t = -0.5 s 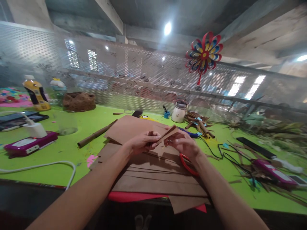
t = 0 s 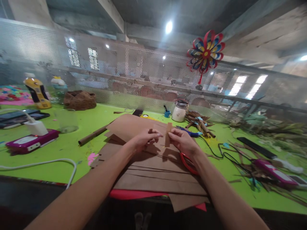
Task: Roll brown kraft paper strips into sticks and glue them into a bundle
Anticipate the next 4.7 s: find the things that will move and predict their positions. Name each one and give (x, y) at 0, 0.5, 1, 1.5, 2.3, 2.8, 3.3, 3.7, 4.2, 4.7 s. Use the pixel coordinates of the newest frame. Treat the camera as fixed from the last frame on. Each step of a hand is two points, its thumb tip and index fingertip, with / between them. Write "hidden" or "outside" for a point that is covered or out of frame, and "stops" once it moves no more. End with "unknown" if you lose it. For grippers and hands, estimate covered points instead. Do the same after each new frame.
folded brown kraft paper strip: (168, 135) (163, 137) (161, 139) (161, 141) (163, 141) (163, 142) (164, 142) (164, 141) (165, 138) (165, 136)
left hand: (161, 134)/(162, 138) (162, 138)/(160, 137) (162, 137)/(159, 144) (164, 142)/(163, 146) (165, 144)/(163, 145) (164, 143)/(159, 144) (167, 143)/(161, 146) (165, 142)/(161, 146) (163, 140)/(159, 143) (161, 140)/(160, 140)
right hand: (170, 136)/(169, 137) (167, 140)/(165, 138) (166, 143)/(163, 140) (165, 143)/(162, 141) (164, 141)/(166, 145) (166, 141)/(167, 144) (166, 142)/(167, 145) (168, 140)/(170, 143) (170, 137)/(172, 139) (174, 132)/(173, 136)

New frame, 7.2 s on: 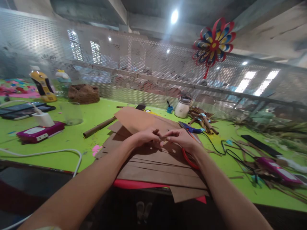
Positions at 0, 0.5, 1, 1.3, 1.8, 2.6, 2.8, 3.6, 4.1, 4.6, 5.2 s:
left hand: (162, 142)/(163, 141) (160, 140)/(163, 139) (164, 139)/(162, 140) (162, 139)/(162, 141) (162, 134)/(161, 140) (163, 138)/(164, 140) (163, 137)/(163, 140) (166, 136)/(165, 139) (162, 134)/(164, 135) (164, 134)/(167, 131) (165, 133)/(166, 132)
right hand: (168, 140)/(164, 138) (167, 139)/(163, 137) (168, 139)/(164, 136) (167, 139)/(163, 137) (167, 139)/(162, 137) (168, 137)/(164, 133) (169, 136)/(165, 128) (169, 132)/(169, 132) (172, 130)/(172, 131) (172, 131)/(175, 133) (169, 133)/(169, 129)

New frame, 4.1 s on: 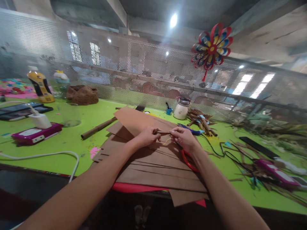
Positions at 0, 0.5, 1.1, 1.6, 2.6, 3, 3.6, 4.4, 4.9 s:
folded brown kraft paper strip: (165, 133) (165, 133) (164, 133) (165, 138) (162, 143) (161, 145) (164, 142) stops
left hand: (162, 135)/(164, 137) (163, 136)/(166, 133) (164, 135)/(166, 134) (167, 139)/(165, 142) (157, 145)/(158, 146) (159, 145)/(157, 147) (161, 145)/(160, 146) (160, 145)/(162, 146) (160, 145)/(158, 145)
right hand: (172, 132)/(172, 133) (172, 133)/(174, 135) (169, 135)/(169, 131) (169, 136)/(170, 138) (163, 144)/(164, 146) (165, 147)/(164, 148) (169, 145)/(167, 148) stops

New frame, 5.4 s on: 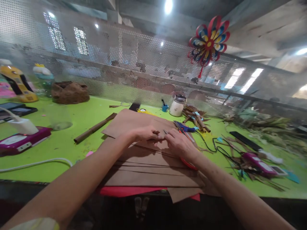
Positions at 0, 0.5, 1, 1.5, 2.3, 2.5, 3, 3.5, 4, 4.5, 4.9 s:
left hand: (165, 139)/(162, 144) (166, 136)/(161, 141) (167, 137)/(163, 142) (163, 140)/(161, 144) (163, 144)/(161, 148) (163, 143)/(157, 147) (158, 143)/(155, 146) (163, 139)/(160, 144) (162, 140)/(159, 144) (163, 140)/(160, 143) (161, 136)/(158, 140)
right hand: (169, 141)/(167, 142) (165, 136)/(166, 140) (168, 135)/(169, 138) (168, 135)/(170, 139) (166, 141)/(166, 146) (165, 141)/(165, 145) (165, 140)/(167, 144) (168, 136)/(170, 139) (166, 135)/(167, 139) (166, 135)/(168, 140) (171, 129)/(166, 139)

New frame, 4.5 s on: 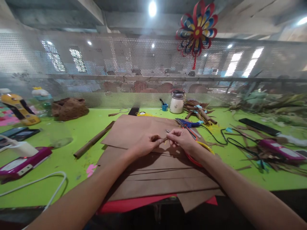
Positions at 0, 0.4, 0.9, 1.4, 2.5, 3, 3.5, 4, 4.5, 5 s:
folded brown kraft paper strip: (164, 139) (163, 134) (163, 138) (164, 136) (155, 128) (139, 118) (136, 116) (137, 116) (139, 117) (140, 117)
large scissors with red and yellow handles: (193, 152) (193, 152) (193, 152) (193, 152) (188, 147) (187, 149) (188, 148) (171, 143) stops
left hand: (164, 141)/(163, 145) (161, 137)/(159, 142) (163, 141)/(160, 143) (164, 136)/(160, 142) (154, 131)/(151, 131) (139, 121)/(138, 121) (137, 119)/(136, 119) (139, 118)/(138, 120) (142, 119)/(140, 122) (142, 119)/(141, 122)
right hand: (167, 135)/(170, 140) (171, 128)/(168, 139) (168, 134)/(167, 143) (168, 133)/(169, 141) (181, 140)/(184, 140) (190, 147)/(187, 141) (193, 152)/(188, 146) (174, 150)/(167, 139) (172, 150)/(168, 142) (172, 151)/(167, 144)

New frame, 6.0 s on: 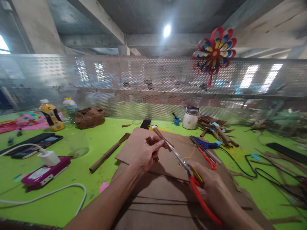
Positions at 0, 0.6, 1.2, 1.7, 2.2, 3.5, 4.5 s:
folded brown kraft paper strip: (162, 139) (166, 144) (170, 149) stops
large scissors with red and yellow handles: (190, 172) (190, 173) (190, 172) (191, 173) (191, 174) (197, 169) hidden
left hand: (164, 142)/(162, 143) (168, 146)/(166, 148) (172, 151)/(169, 153) stops
right hand: (194, 182)/(186, 170) (193, 182)/(185, 168) (195, 182)/(185, 166) (196, 183)/(186, 166) (195, 185)/(185, 167) (198, 177)/(192, 163) unknown

